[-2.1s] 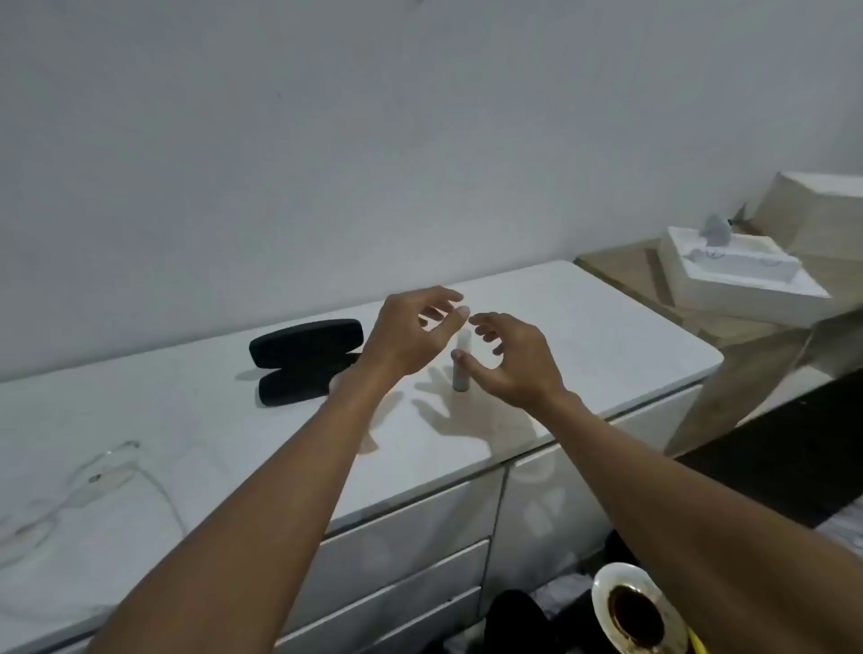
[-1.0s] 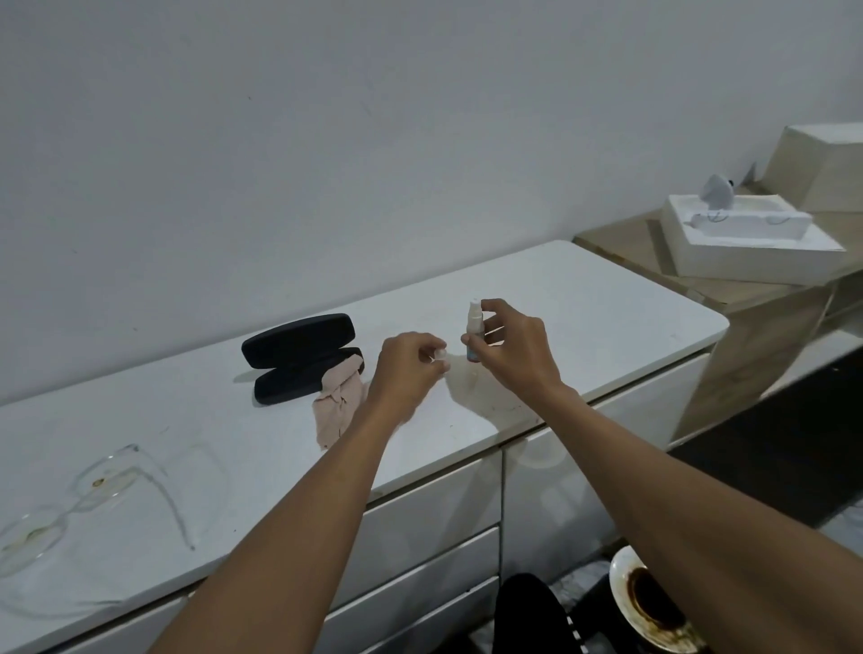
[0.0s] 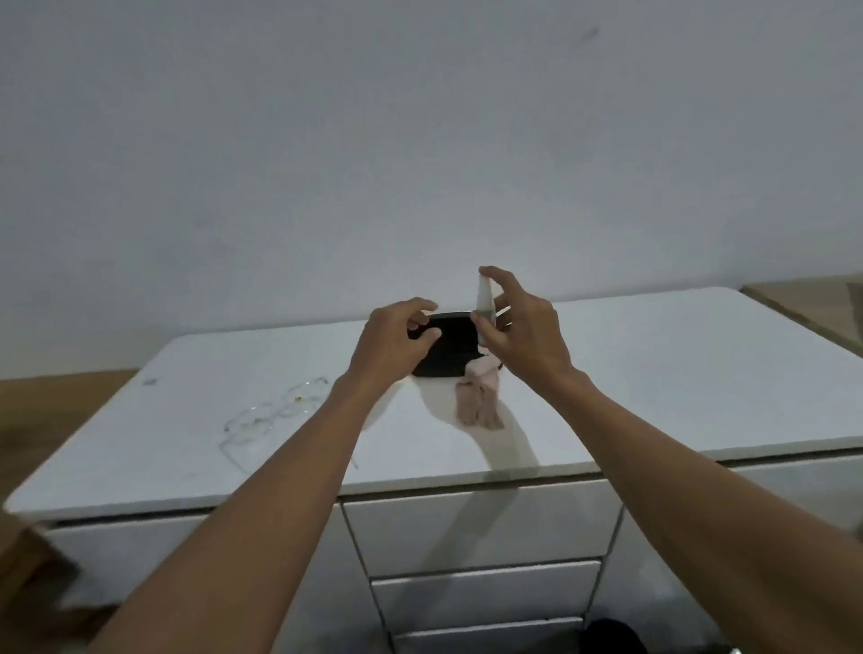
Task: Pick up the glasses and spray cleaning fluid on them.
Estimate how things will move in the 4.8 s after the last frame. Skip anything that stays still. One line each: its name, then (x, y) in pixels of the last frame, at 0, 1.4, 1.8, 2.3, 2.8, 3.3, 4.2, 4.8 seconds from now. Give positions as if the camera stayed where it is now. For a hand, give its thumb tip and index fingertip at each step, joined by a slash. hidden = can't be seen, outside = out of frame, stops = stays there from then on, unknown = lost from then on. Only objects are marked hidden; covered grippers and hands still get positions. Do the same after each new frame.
clear-framed glasses: (278, 409) (303, 396) (290, 392) (278, 346) (272, 332) (273, 332) (265, 333) (254, 335)
small spray bottle: (485, 303) (371, 345) (390, 348) (366, 353) (323, 334) (320, 330) (277, 338) (259, 343)
left hand: (435, 333)/(434, 310) (252, 420)/(256, 406) (243, 409)/(252, 394) (234, 364)/(227, 355) (225, 354)/(217, 344) (224, 351)/(216, 341) (217, 353)/(208, 343) (208, 353)/(200, 342)
right hand: (476, 312)/(482, 269) (368, 355)/(359, 311) (388, 357)/(382, 317) (362, 361)/(352, 325) (320, 335)/(309, 305) (318, 329)/(310, 302) (274, 344)/(259, 307) (258, 347)/(241, 309)

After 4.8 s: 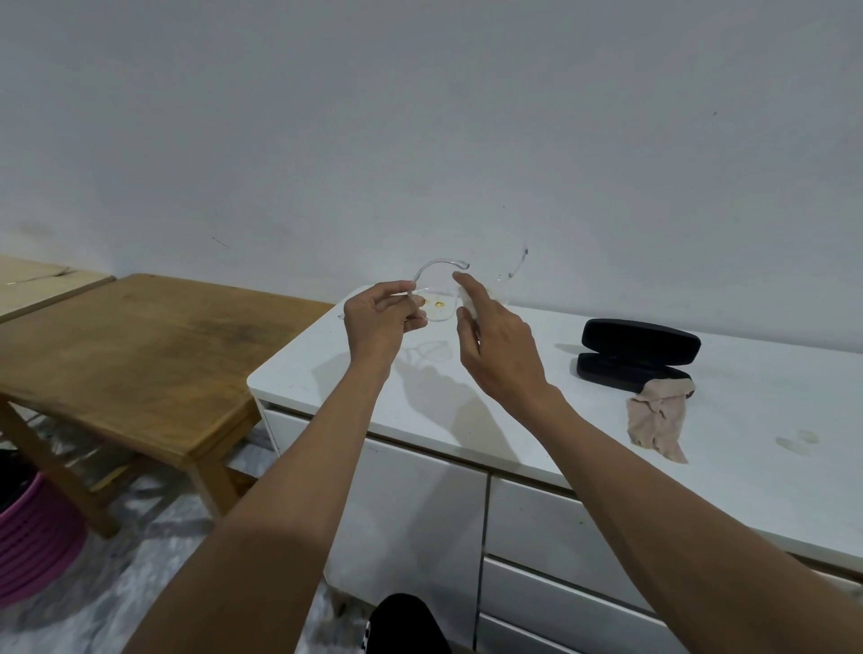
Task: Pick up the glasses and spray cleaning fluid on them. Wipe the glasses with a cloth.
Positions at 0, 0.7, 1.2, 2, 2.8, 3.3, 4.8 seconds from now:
clear-framed glasses: (456, 298) (461, 290) (479, 276) (492, 271) (501, 280) (604, 315) (604, 338)
small spray bottle: (468, 306) (529, 302) (541, 316) (500, 314) (541, 323) (749, 357) outside
left hand: (417, 304)/(412, 293) (419, 302)/(413, 290) (438, 285)/(430, 272) (448, 282)/(441, 268) (458, 290)/(452, 278) (555, 323)/(552, 308) (558, 344)/(555, 330)
right hand: (465, 310)/(458, 271) (523, 294)/(526, 271) (536, 297)/(532, 280) (491, 289)/(486, 298) (537, 309)/(542, 298) (733, 351)/(757, 340) (652, 430)/(642, 424)

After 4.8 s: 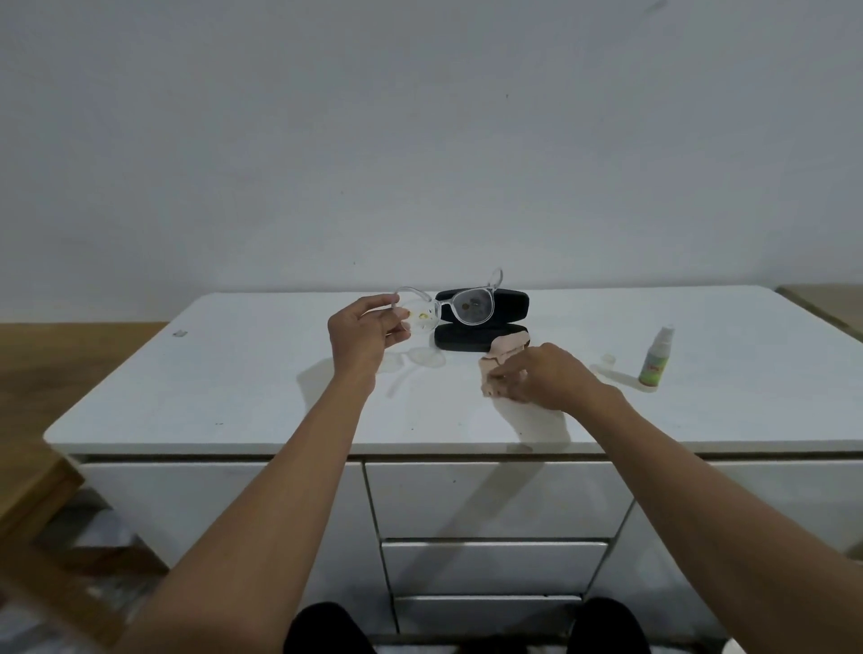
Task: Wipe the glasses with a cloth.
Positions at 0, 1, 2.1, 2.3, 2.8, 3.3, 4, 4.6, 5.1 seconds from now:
clear-framed glasses: (444, 307) (426, 295) (400, 303) (406, 296) (393, 270) (408, 285) (398, 289) (398, 275) (385, 277)
beige cleaning cloth: (503, 364) (469, 299) (431, 327) (444, 321) (415, 291) (436, 304) (437, 327) (412, 299) (430, 301)
left hand: (405, 320)/(399, 307) (383, 306)/(377, 294) (358, 316)/(350, 303) (359, 312)/(355, 299) (351, 288)/(349, 275) (350, 299)/(351, 286) (341, 302)/(344, 289) (352, 288)/(353, 281) (339, 299)/(334, 290)
right hand: (498, 382)/(491, 379) (467, 282)/(457, 296) (434, 307)/(431, 299) (446, 293)/(441, 287) (420, 263)/(421, 258) (442, 279)/(441, 276) (433, 302)/(429, 296) (420, 278)/(419, 269) (442, 282)/(429, 283)

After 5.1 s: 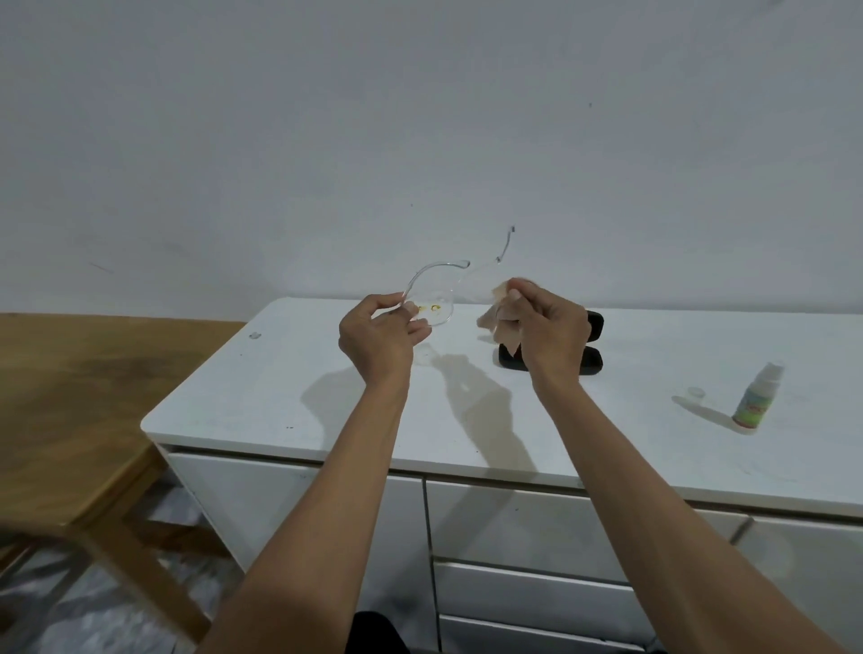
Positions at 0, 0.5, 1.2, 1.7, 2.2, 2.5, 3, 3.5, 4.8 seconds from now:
clear-framed glasses: (458, 294) (454, 288) (457, 297) (469, 289) (452, 282) (453, 289) (450, 273) (444, 285) (446, 283)
beige cleaning cloth: (504, 321) (447, 323) (439, 342) (446, 327) (427, 332) (426, 335) (418, 309) (418, 331) (418, 318)
left hand: (410, 314)/(407, 305) (409, 319)/(411, 308) (419, 326)/(413, 318) (424, 316)/(427, 309) (404, 304)/(408, 294) (399, 305)/(406, 296) (397, 296)/(402, 291) (399, 308)/(397, 304) (403, 311)/(401, 305)
right hand: (516, 302)/(503, 302) (462, 301)/(448, 298) (459, 320)/(451, 308) (456, 313)/(453, 294) (424, 307)/(418, 297) (437, 308)/(430, 300) (419, 289)/(421, 281) (429, 309)/(426, 304) (427, 297)/(425, 299)

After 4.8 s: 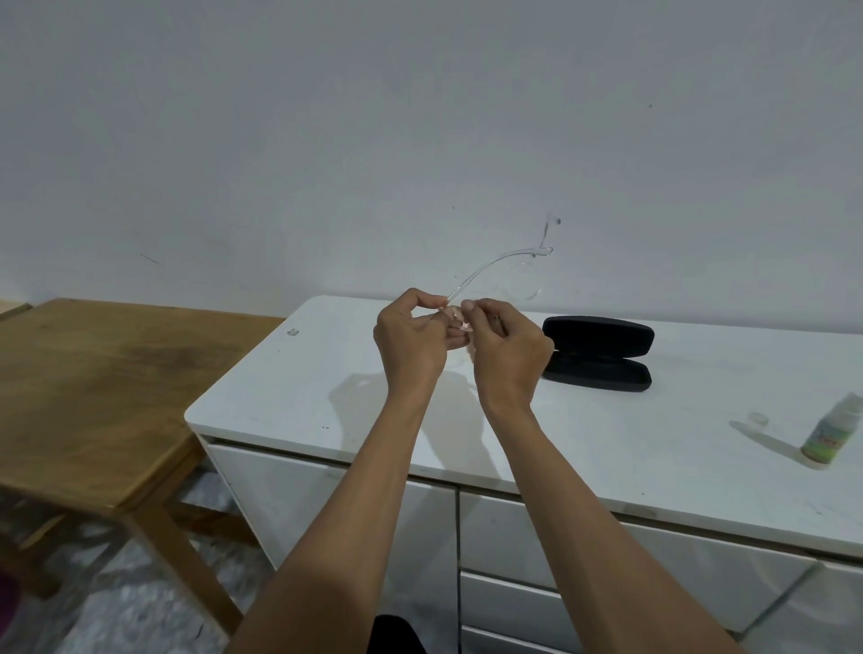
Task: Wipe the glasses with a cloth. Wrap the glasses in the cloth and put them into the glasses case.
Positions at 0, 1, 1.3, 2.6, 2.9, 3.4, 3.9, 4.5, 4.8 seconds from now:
clear-framed glasses: (492, 290) (490, 297) (503, 284) (467, 299) (428, 300) (410, 350) (402, 364) (421, 367) (421, 367)
beige cleaning cloth: (461, 325) (473, 347) (468, 321) (462, 343) (500, 343) (485, 396) (471, 399) (493, 391) (527, 350)
left hand: (446, 317)/(444, 311) (446, 320)/(445, 316) (457, 311)/(460, 312) (415, 315)/(418, 315) (381, 324)/(385, 321) (355, 377)/(365, 373) (350, 397)/(359, 390) (338, 369)/(364, 349) (463, 323)/(461, 298)
right hand: (471, 304)/(470, 306) (479, 321)/(475, 314) (471, 306)/(473, 299) (461, 329)/(456, 320) (509, 326)/(501, 319) (462, 356)/(475, 386) (470, 387)/(472, 397) (500, 366)/(484, 357) (538, 327)/(533, 324)

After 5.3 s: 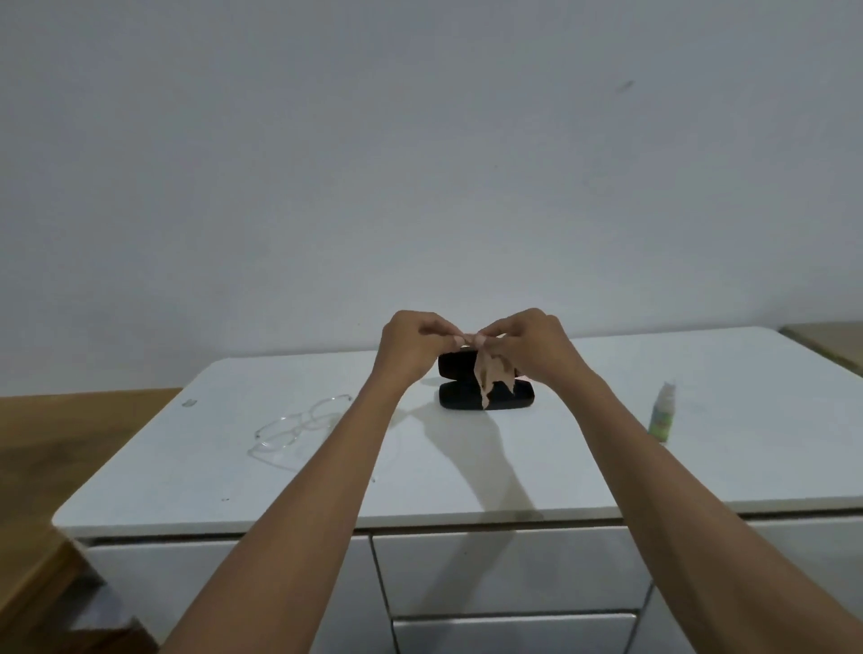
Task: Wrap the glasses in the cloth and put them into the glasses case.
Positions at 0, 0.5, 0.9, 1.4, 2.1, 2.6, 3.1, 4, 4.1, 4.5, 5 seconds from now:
beige cleaning cloth: (491, 368) (466, 380) (482, 362) (465, 364) (480, 381) (480, 458) (480, 458) (479, 453) (479, 453) (482, 455) (486, 470)
left hand: (461, 343)/(461, 340) (457, 327)/(457, 325) (456, 321)/(463, 320) (454, 298)/(451, 318) (436, 357)/(435, 358) (467, 465)/(447, 480) (449, 417)/(442, 413) (444, 414)/(443, 401) (451, 417)/(450, 410) (460, 479)/(456, 467) (460, 517)/(456, 509)
right hand: (473, 334)/(473, 341) (500, 329)/(493, 332) (509, 320)/(497, 331) (482, 368)/(487, 368) (523, 365)/(519, 367) (517, 452)/(522, 467) (515, 417)/(509, 415) (516, 407)/(509, 400) (510, 412)/(504, 411) (515, 471)/(508, 470) (540, 496)/(525, 495)

